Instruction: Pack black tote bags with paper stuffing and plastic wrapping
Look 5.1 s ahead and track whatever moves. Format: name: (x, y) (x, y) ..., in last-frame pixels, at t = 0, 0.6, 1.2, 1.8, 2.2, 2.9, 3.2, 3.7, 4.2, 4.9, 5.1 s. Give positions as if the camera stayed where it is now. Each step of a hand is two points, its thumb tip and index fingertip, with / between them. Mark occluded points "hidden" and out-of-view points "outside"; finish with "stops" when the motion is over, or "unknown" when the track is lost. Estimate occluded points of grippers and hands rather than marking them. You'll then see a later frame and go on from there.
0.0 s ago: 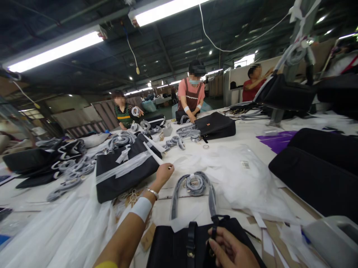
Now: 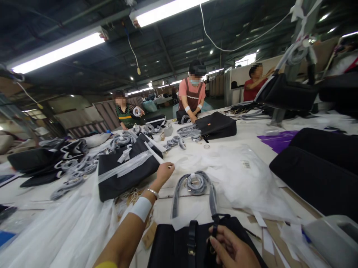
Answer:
black tote bag with gold clasp: (202, 256) outside outside outside outside outside outside outside outside outside outside
white wrapping strip: (183, 221) (183, 221) (195, 206) (200, 217) (192, 247) (199, 248) (200, 248) (198, 251) (198, 249) (196, 243) (195, 244)
left hand: (175, 166)/(174, 167) (171, 183)/(170, 184) (196, 206)/(190, 207) (206, 224)/(201, 221) outside/(202, 254) (219, 267)/(210, 254) (219, 262)/(211, 252) (224, 265)/(214, 255) (224, 265)/(213, 252) (220, 247)/(214, 240) (220, 249)/(214, 240)
right hand: (211, 237)/(206, 232) (216, 239)/(214, 233) (223, 245)/(215, 224) (221, 246)/(216, 236) (233, 242)/(226, 232) (235, 239)/(229, 231) (233, 243)/(227, 236) (235, 242)/(226, 238) (234, 237)/(226, 233) (220, 245)/(213, 240) (223, 244)/(215, 235)

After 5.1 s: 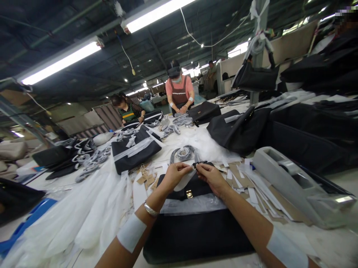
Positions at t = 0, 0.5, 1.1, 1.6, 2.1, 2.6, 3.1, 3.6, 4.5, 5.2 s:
white wrapping strip: (185, 179) (184, 183) (182, 185) (185, 183) (188, 170) (185, 176) (189, 175) (194, 170) (191, 177) (194, 167)
left hand: (194, 167)/(193, 169) (193, 169)/(192, 171) (193, 166)/(193, 173) (195, 165)/(193, 174) (191, 164)/(191, 170) (193, 164)/(191, 170) (200, 163)/(196, 168) (205, 162)/(201, 161) (205, 167)/(198, 170) (199, 165)/(198, 166)
right hand: (196, 165)/(194, 167) (198, 162)/(198, 166) (197, 166)/(199, 168) (196, 166)/(197, 169) (198, 162)/(194, 162) (198, 166)/(193, 166) (204, 167)/(199, 155) (208, 167)/(202, 155) (204, 166)/(202, 156) (203, 163)/(197, 160)

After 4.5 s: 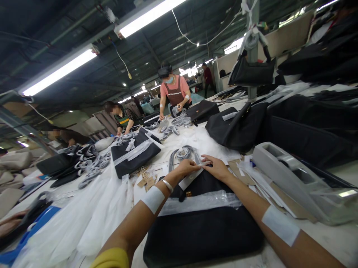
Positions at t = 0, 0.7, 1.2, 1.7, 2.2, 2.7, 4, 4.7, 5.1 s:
white wrapping strip: (191, 177) (193, 168) (192, 168) (194, 170) (195, 172) (195, 170) (188, 181) stops
piece of clear tape: hidden hidden hidden hidden hidden hidden hidden outside (354, 224)
left hand: (204, 167)/(197, 170) (198, 165)/(197, 166) (193, 168)/(193, 167) (192, 171)/(196, 169) (192, 172)/(197, 171) (193, 170)/(196, 172) (198, 169)/(197, 174) stops
right hand: (203, 166)/(201, 156) (201, 163)/(196, 160) (196, 167)/(195, 167) (198, 168)/(196, 168) (197, 172)/(194, 169) (198, 169)/(195, 169) (322, 172)/(326, 176) outside (344, 214)/(349, 218)

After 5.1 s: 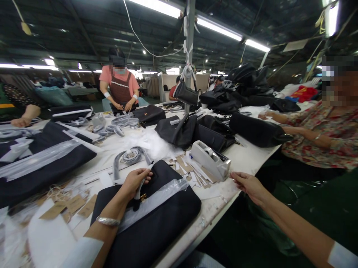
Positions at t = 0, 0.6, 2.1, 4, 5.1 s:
white wrapping strip: (143, 181) (144, 178) (140, 182) (151, 165) (145, 189)
piece of clear tape: (230, 176) (147, 167) (145, 171) hidden hidden
left hand: (153, 169)/(152, 173) (150, 167)/(152, 170) (145, 167)/(145, 174) unknown
right hand: (228, 172)/(229, 174) (146, 164)/(149, 167) (147, 171)/(146, 169) (156, 158)/(147, 155) (155, 182)/(144, 179)

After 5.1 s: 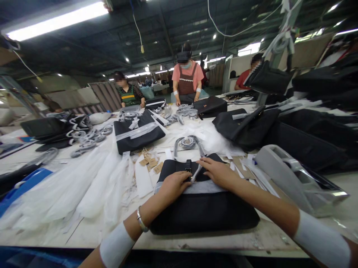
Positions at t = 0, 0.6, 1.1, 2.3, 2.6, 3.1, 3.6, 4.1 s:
white wrapping strip: (196, 173) (192, 150) (197, 157) (194, 155) (193, 157) hidden hidden hidden
left hand: (191, 183)/(194, 176) (192, 164)/(194, 162) (196, 162)/(195, 160) (194, 155)/(192, 160) (193, 157)/(191, 161) (185, 148)/(188, 148) (175, 161)/(180, 155) (190, 137)/(192, 130)
right hand: (206, 172)/(197, 165) (195, 151)/(194, 151) (198, 155)/(195, 156) (197, 161)/(199, 159) (196, 159)/(197, 161) (196, 157)/(192, 158) (193, 165)/(184, 165) (193, 164)/(184, 165)

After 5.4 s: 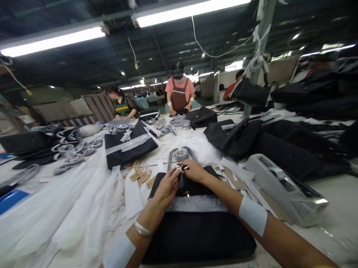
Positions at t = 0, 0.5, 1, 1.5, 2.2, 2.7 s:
black tote bag with gold clasp: (195, 209) (191, 212) (187, 213) (193, 212) (195, 212) (197, 211)
white wrapping strip: (234, 167) (224, 162) (177, 201) (172, 206) (156, 222) (160, 218)
left hand: (181, 170)/(179, 167) (185, 178)/(185, 178) (176, 174)/(187, 177) (178, 176)/(181, 181) (171, 206)/(165, 199) (173, 204)/(168, 197)
right hand: (183, 169)/(176, 165) (229, 163)/(228, 163) (181, 185)/(184, 191) (173, 171)/(177, 179) (177, 178)/(177, 178) (177, 177)/(177, 176)

